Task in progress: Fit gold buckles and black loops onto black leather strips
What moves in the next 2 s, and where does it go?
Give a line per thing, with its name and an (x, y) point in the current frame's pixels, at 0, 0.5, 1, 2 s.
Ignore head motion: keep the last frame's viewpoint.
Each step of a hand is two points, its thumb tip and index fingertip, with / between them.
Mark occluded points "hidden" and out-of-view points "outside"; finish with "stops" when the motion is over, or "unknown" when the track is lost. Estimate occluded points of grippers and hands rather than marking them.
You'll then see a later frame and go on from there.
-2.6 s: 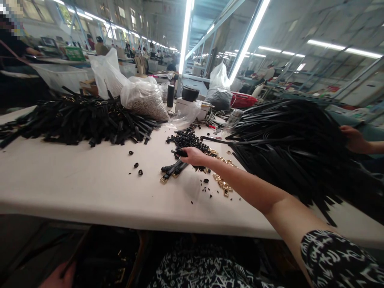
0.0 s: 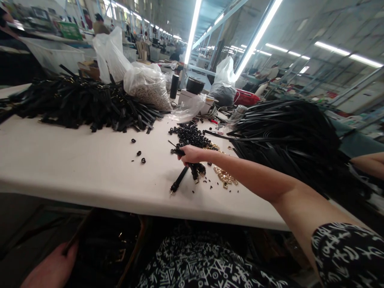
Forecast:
bunch of black buckled straps: (187, 168) (180, 175) (165, 188) (95, 248)
right hand: (183, 163)/(178, 163) (174, 173)/(176, 170) unknown

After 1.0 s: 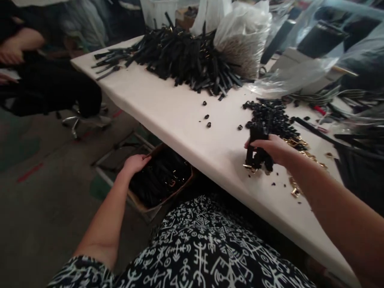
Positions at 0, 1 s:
bunch of black buckled straps: (220, 159) (167, 170)

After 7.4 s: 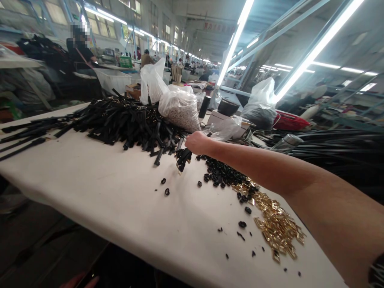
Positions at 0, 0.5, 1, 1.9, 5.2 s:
bunch of black buckled straps: (183, 156) (183, 158) (132, 239) hidden hidden
right hand: (192, 148)/(192, 149) (182, 154)/(196, 153) (144, 249)/(149, 249) outside/(123, 283) (183, 156)/(185, 151)

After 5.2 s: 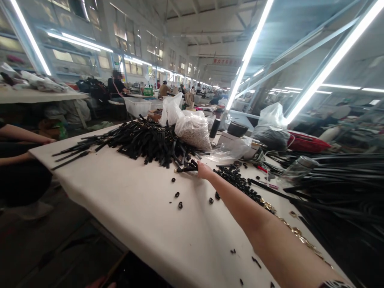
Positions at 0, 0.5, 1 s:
bunch of black buckled straps: (189, 167) (196, 164) (194, 175)
right hand: (195, 173)/(197, 169) (202, 161)/(205, 160) (197, 171)/(209, 178)

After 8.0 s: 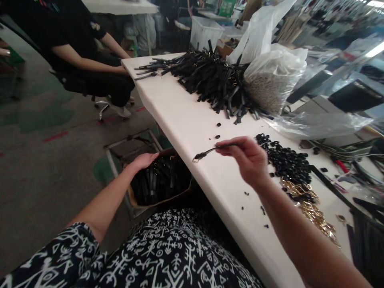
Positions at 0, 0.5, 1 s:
right hand: (229, 145)/(225, 144) (162, 202)/(157, 195) (170, 202)/(169, 200)

